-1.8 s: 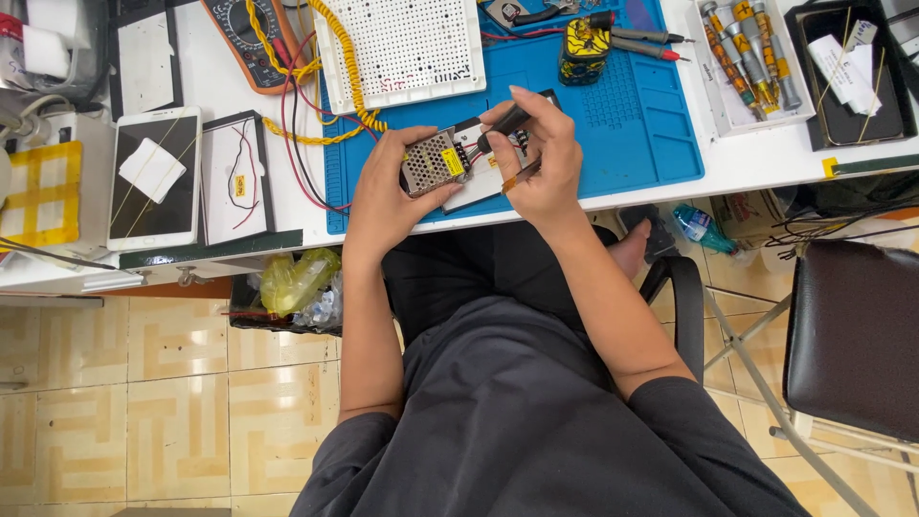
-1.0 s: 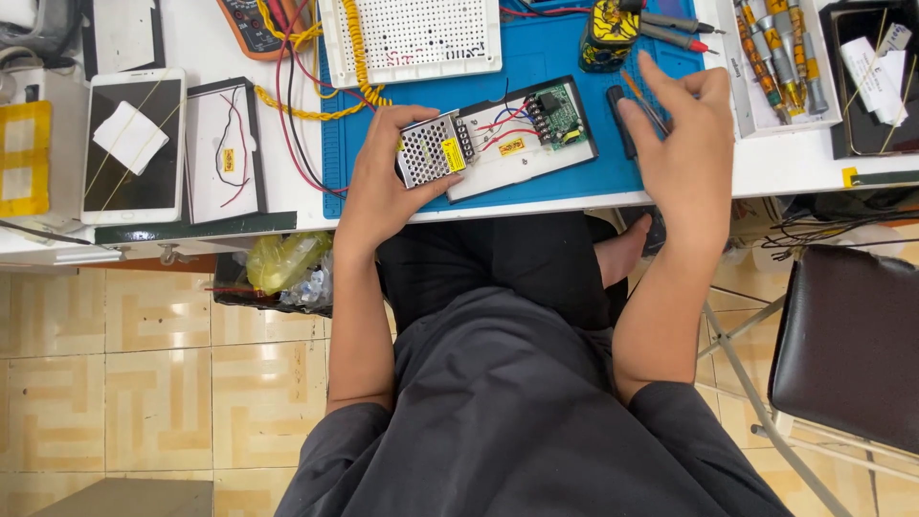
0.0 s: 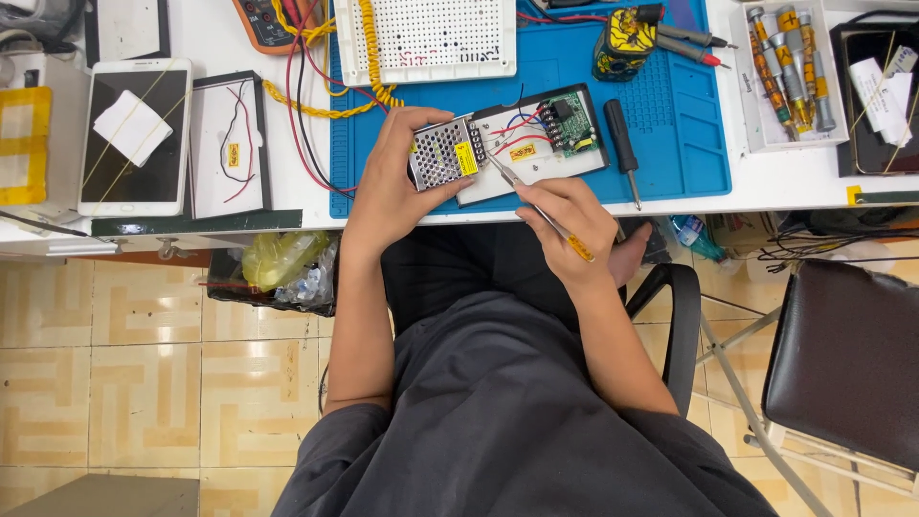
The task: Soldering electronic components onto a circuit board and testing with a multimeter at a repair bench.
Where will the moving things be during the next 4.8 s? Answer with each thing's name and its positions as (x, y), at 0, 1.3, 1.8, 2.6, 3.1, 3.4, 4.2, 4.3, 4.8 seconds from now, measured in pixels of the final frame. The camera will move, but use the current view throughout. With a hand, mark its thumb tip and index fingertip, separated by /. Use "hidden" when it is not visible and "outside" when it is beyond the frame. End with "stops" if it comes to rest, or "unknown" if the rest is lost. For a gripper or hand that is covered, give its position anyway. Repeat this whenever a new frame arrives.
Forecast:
perforated metal power supply: (445, 152) (424, 130) (408, 131) (447, 148) (448, 152) (449, 150) (509, 148) stops
metal tweezers with orange tape: (541, 210) (580, 202) (591, 199) (569, 140) (570, 120) (604, 111) (691, 115) (687, 117) (678, 132)
green circuit board with display and wires: (566, 124) (566, 124) (566, 124) (563, 129) (569, 122) (581, 105) (616, 101) (615, 101) (622, 98)
left hand: (467, 181)/(448, 119) (448, 157)/(414, 101) (435, 152)/(391, 106) (464, 175)/(442, 112) (464, 182)/(446, 118) (465, 180)/(447, 118) (528, 189)/(519, 107) (532, 201)/(524, 111) (533, 190)/(512, 102)
right hand: (519, 202)/(523, 189) (573, 194)/(556, 177) (587, 197)/(569, 178) (557, 159)/(565, 108) (558, 126)/(566, 91) (588, 104)/(591, 93) (662, 107)/(638, 94) (657, 110)/(633, 99) (677, 104)/(649, 120)

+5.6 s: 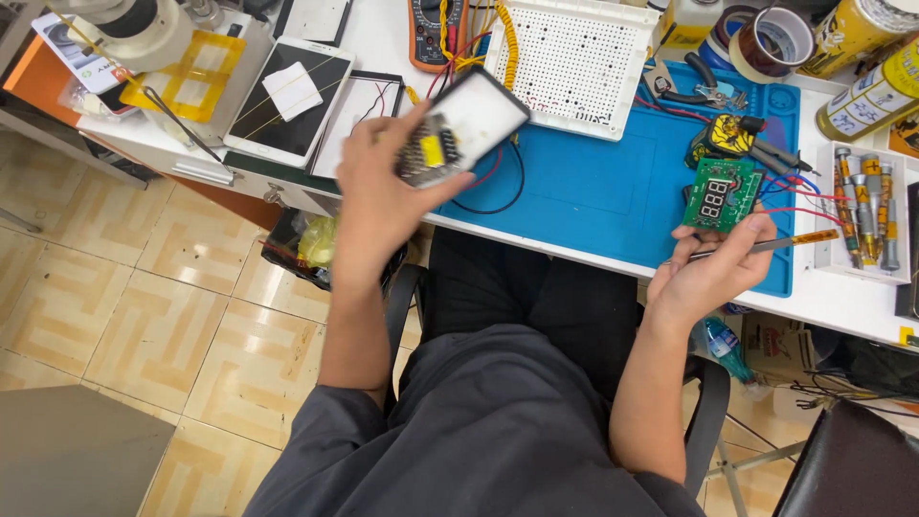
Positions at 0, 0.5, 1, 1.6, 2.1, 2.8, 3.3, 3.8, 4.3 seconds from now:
perforated metal power supply: (427, 151) (309, 14) outside (386, 21) stops
metal tweezers with orange tape: (761, 246) (761, 242) (764, 241) (768, 244) (770, 238) (764, 239) (768, 246) (667, 234) (626, 228)
green circuit board with display and wires: (721, 195) (707, 190) (705, 193) (707, 197) (693, 194) (686, 200) (706, 195) (640, 206) (616, 204)
black-rimmed white tray with yellow label: (462, 126) (339, 3) outside (391, 21) stops
plain black-rimmed white tray: (316, 19) (316, 19) (316, 19) outside outside (422, 57) (523, 134) (610, 209) (598, 207)
left hand: (470, 181)/(425, 100) (352, 30)/outside outside outside (344, 17)/outside unknown
right hand: (760, 221)/(739, 216) (749, 214)/(724, 217) (748, 214)/(725, 216) (751, 217)/(724, 230) (740, 212)/(718, 214) (735, 217)/(718, 208) (750, 225)/(733, 207) (636, 211)/(655, 194) (608, 220)/(613, 207)

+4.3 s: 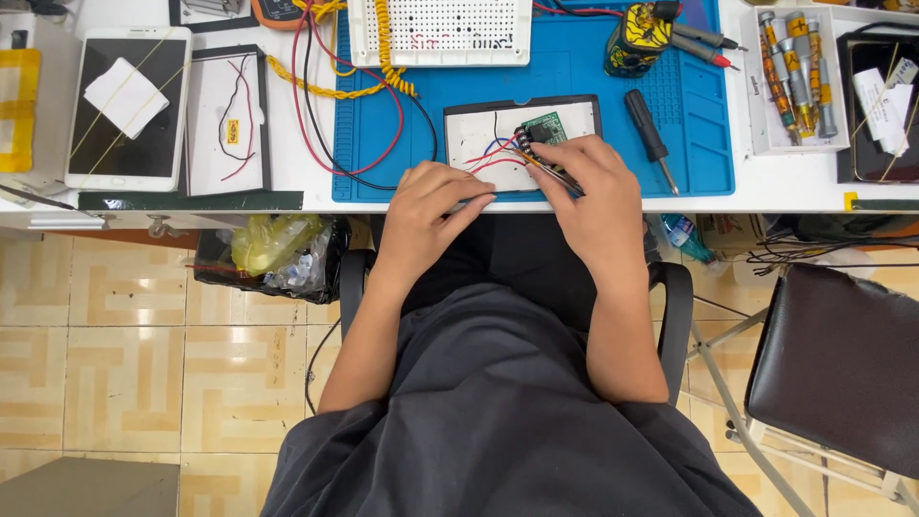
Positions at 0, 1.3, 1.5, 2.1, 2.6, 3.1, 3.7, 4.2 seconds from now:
metal tweezers with orange tape: (553, 172) (693, 119) (654, 121) (682, 163) stops
white perforated power socket box: (439, 27) (439, 27) (439, 27) (439, 27) outside outside outside outside
yellow twisted and coiled cord: (362, 60) (362, 60) (362, 60) (362, 60) (296, 28) outside outside outside
left hand: (488, 196)/(493, 188) (313, 29)/outside (288, 12)/outside outside outside outside outside outside
right hand: (533, 164)/(536, 147) (688, 131)/(702, 102) (656, 129)/(661, 111) (534, 56)/outside outside outside outside outside

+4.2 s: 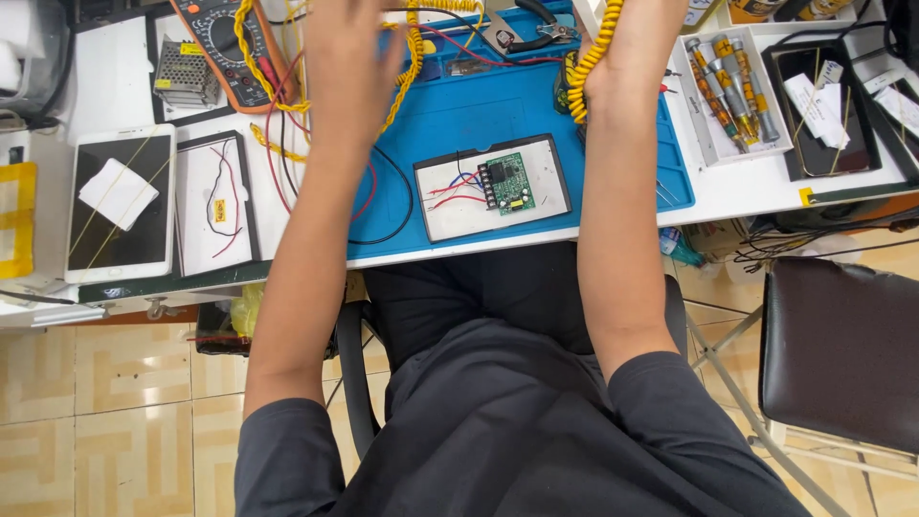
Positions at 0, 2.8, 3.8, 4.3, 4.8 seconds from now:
white perforated power socket box: (597, 20) (415, 13) (417, 61) (451, 118) (451, 118)
red-tipped multimeter probe: (665, 88) (246, 69) (163, 108) (323, 125) (478, 141)
black-tipped multimeter probe: (669, 73) (245, 84) (105, 121) (302, 127) (484, 131)
yellow twisted and coiled cord: (408, 60) (372, 140) (314, 142) stops
left hand: (402, 23)/outside outside/(194, 18) (234, 50)/(229, 69) unknown
right hand: outside outside (484, 69)/(477, 30) (447, 45)/(414, 20) (478, 69)/(471, 113)

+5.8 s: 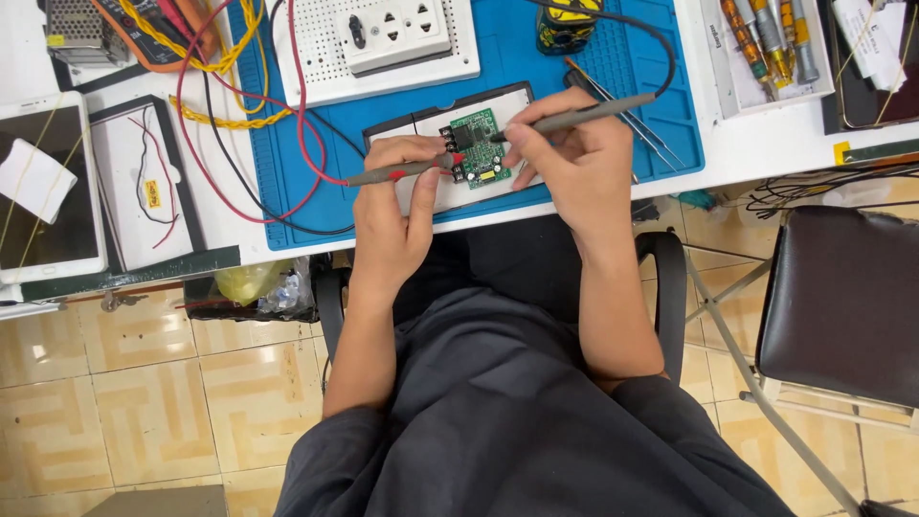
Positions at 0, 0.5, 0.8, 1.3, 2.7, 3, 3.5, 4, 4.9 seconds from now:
red-tipped multimeter probe: (399, 171) (417, 177) (422, 181) (425, 181) (422, 185) (425, 185) stops
black-tipped multimeter probe: (577, 116) (570, 138) (564, 139) (568, 157) (568, 166) (566, 168) (569, 164) stops
left hand: (431, 170)/(434, 155) (444, 170)/(451, 166) (449, 173)/(457, 169) (449, 180)/(455, 165) stops
right hand: (518, 121)/(513, 123) (521, 128)/(514, 134) (517, 131)/(510, 135) (519, 137)/(509, 122) (511, 125)/(513, 148) (509, 128)/(513, 150) (516, 121)/(515, 147) (515, 123)/(516, 144) (521, 116)/(520, 140)

